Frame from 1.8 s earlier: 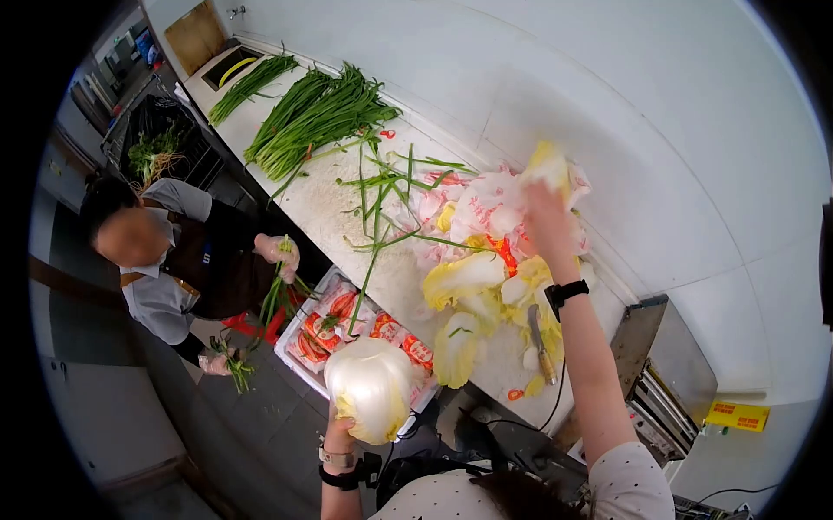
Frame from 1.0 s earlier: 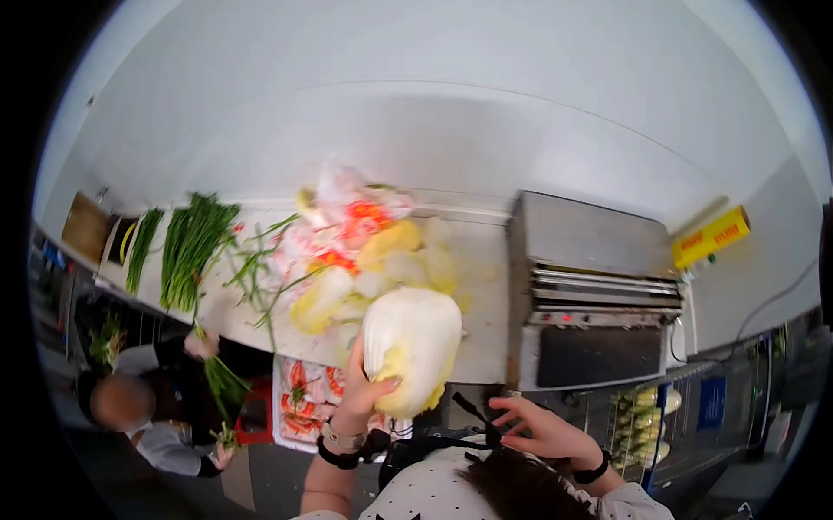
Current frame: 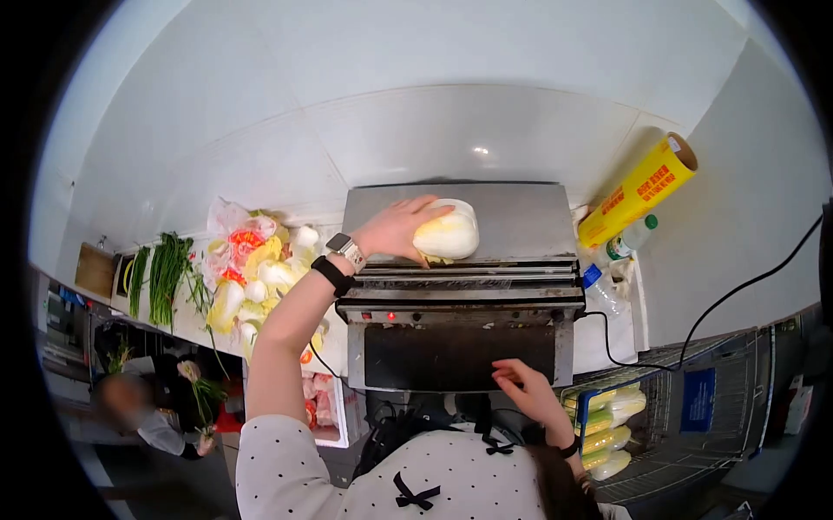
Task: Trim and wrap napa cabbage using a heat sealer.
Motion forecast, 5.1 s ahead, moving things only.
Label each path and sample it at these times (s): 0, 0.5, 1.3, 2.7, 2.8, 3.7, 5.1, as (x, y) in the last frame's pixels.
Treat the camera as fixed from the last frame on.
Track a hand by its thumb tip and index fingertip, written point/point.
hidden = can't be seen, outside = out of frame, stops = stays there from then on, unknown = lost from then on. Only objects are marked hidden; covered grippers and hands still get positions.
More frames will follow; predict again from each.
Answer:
napa cabbage head: (440, 231) (429, 233) (429, 233) (429, 233) (429, 233) (430, 230) (428, 432)
sheet of clear cling film: hidden (449, 284) (429, 285) (408, 286) (407, 235) (432, 232) (429, 431)
left hand: (429, 261)/(452, 206) (356, 249)/(349, 239) (368, 280)/(361, 281) (278, 276)/(286, 306) (291, 212)/(306, 230) (415, 244)/(418, 209) (413, 433)/(416, 410)
right hand: (500, 380)/(497, 364) (531, 310)/(536, 304) (504, 279)/(509, 284) (568, 289)/(566, 313) (561, 208)/(549, 223) (451, 236)/(449, 204) (465, 396)/(466, 414)

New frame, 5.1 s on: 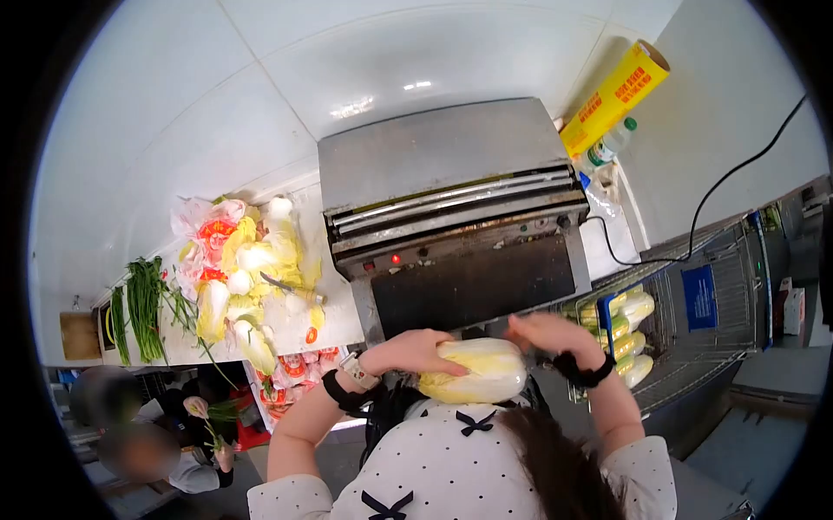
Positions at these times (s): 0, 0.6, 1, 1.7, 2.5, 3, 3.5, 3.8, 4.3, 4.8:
napa cabbage head: (474, 370) (476, 375) (484, 363) (494, 354) (491, 358) (481, 380) (481, 372) (479, 368) (459, 368) (449, 363)
sheet of clear cling film: (476, 368) (466, 375) (456, 358) (473, 347) (465, 341) (471, 366) (481, 369) (480, 365) (460, 369) (479, 367)
left hand: (462, 374)/(453, 351) (443, 345)/(430, 314) (409, 340)/(407, 332) (427, 333)/(435, 332) (414, 270)/(413, 295) (480, 286)/(461, 294) (502, 323)/(486, 325) (489, 332)/(484, 330) (473, 342)/(475, 334) (450, 350)/(480, 336)
right hand: (504, 319)/(505, 341) (475, 371)/(447, 354) (491, 354)/(458, 333) (505, 346)/(473, 324) (505, 356)/(466, 324) (502, 403)/(457, 349) (501, 395)/(481, 327) (497, 386)/(468, 321) (453, 338)/(451, 323) (523, 386)/(533, 366)

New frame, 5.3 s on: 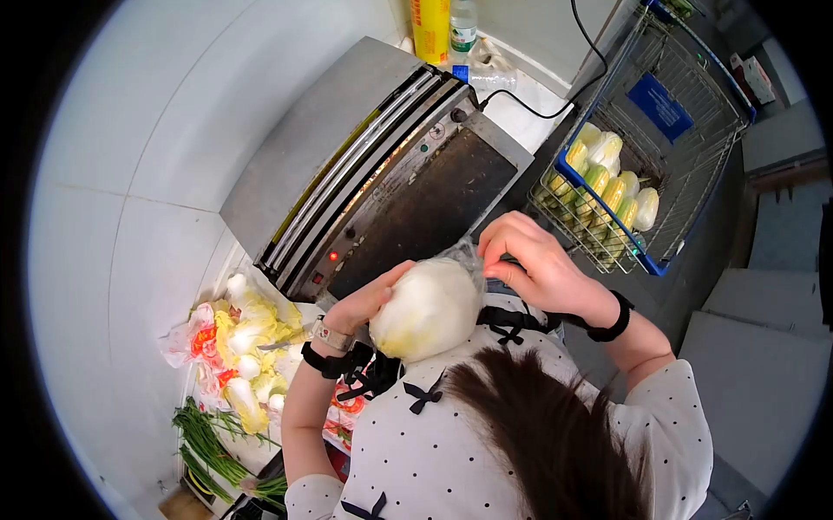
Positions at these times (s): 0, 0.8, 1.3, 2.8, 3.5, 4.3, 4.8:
napa cabbage head: (426, 309) (428, 328) (441, 333) (415, 324) (477, 301) (642, 163) (629, 173)
sheet of clear cling film: (439, 299) (439, 317) (451, 317) (419, 321) (477, 301) (642, 163) (629, 173)
left hand: (408, 300)/(432, 267) (411, 346)/(433, 273) (426, 368)/(452, 290) (405, 295)/(425, 269) (492, 223)/(479, 212) (540, 136)/(535, 152) (491, 163)/(483, 174)
right hand: (486, 272)/(494, 264) (494, 272)/(497, 267) (413, 223)/(418, 221) (429, 253)/(419, 251) (514, 342)/(450, 320) (642, 149)/(658, 163) (670, 159)/(654, 167)

